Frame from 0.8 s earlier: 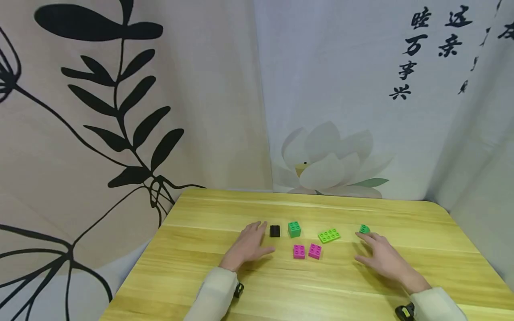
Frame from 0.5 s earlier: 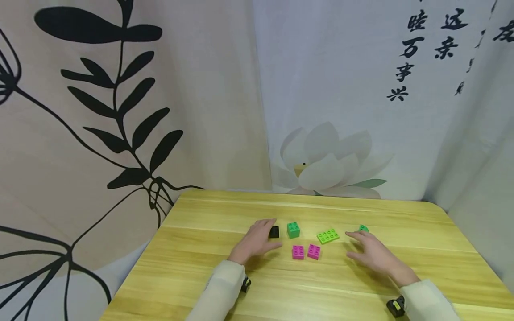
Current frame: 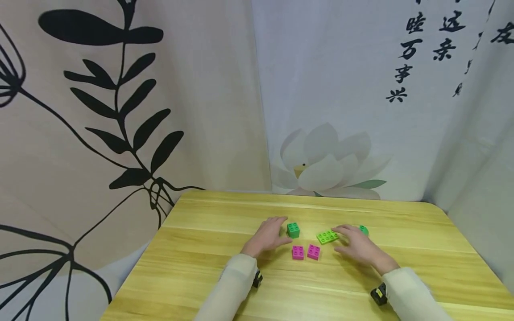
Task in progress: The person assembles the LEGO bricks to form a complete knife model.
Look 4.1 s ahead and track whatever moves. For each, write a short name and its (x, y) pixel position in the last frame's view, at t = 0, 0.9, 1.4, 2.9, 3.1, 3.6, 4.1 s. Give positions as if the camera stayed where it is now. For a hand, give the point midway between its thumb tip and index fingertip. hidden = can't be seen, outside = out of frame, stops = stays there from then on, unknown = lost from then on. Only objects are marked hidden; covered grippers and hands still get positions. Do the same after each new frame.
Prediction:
green square LEGO brick: (293, 230) (293, 230) (293, 231) (283, 241) (284, 244) (286, 258) (292, 266)
lime green LEGO plate: (328, 237) (328, 237) (327, 237) (341, 248) (344, 249) (344, 257) (337, 260)
left hand: (285, 227) (290, 229) (289, 231) (280, 243) (280, 246) (282, 261) (288, 269)
right hand: (328, 238) (324, 236) (324, 238) (339, 248) (341, 250) (342, 257) (335, 261)

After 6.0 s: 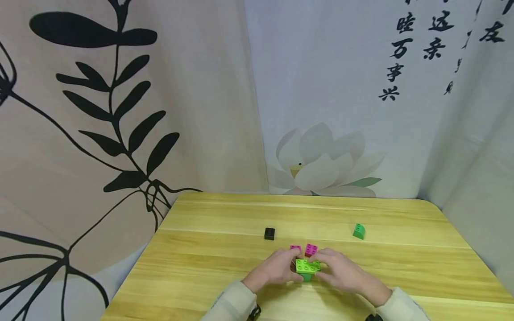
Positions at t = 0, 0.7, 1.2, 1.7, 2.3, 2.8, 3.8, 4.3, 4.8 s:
right hand: (306, 269) (303, 271) (304, 272) (303, 272) (303, 272) (303, 272) (306, 249) stops

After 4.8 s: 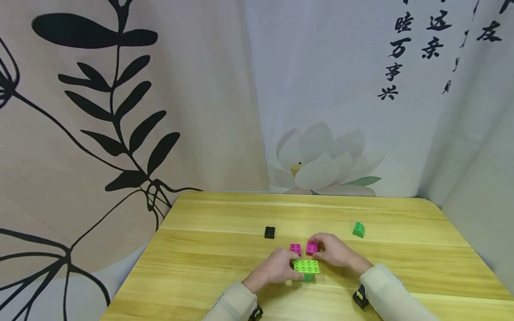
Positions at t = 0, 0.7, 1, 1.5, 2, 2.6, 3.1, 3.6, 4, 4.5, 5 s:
magenta square LEGO brick: (312, 248) (319, 248) (318, 255) (315, 260) stops
right hand: (305, 249) (311, 248) (310, 255) (307, 261) stops

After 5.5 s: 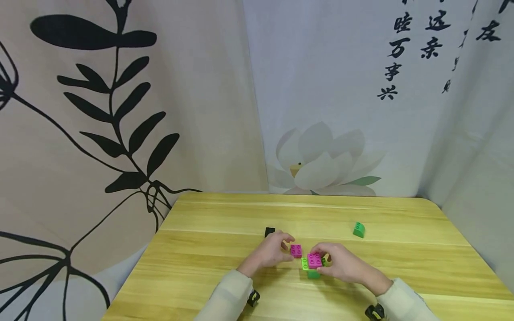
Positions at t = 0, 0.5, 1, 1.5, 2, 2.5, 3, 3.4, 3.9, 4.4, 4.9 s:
green square LEGO brick: (313, 275) (313, 275) (313, 275) (313, 275) (313, 273) (311, 270) (310, 267) stops
magenta square LEGO brick: (296, 251) (296, 251) (296, 251) (294, 250) (294, 243) (302, 242) (306, 245) (308, 246) stops
left hand: (289, 251) (292, 249) (292, 252) (291, 252) (290, 242) (299, 242) (302, 245) (304, 246) stops

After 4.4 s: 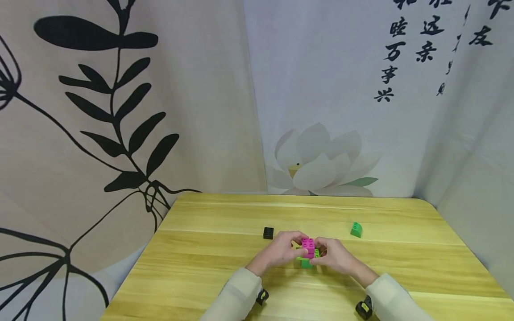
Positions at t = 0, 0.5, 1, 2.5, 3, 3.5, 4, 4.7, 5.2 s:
left hand: (305, 246) (305, 246) (305, 245) (306, 248) (306, 248) (304, 248) (293, 244) (269, 233) (268, 234)

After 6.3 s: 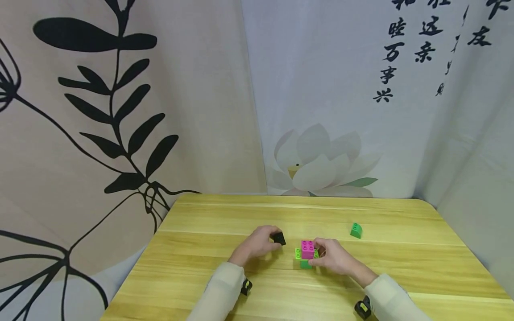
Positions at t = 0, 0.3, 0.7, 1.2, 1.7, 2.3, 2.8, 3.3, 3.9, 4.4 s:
black square LEGO brick: (279, 238) (286, 235) (293, 236) (302, 240) (307, 242) stops
left hand: (277, 239) (284, 235) (292, 237) (301, 240) (305, 242) stops

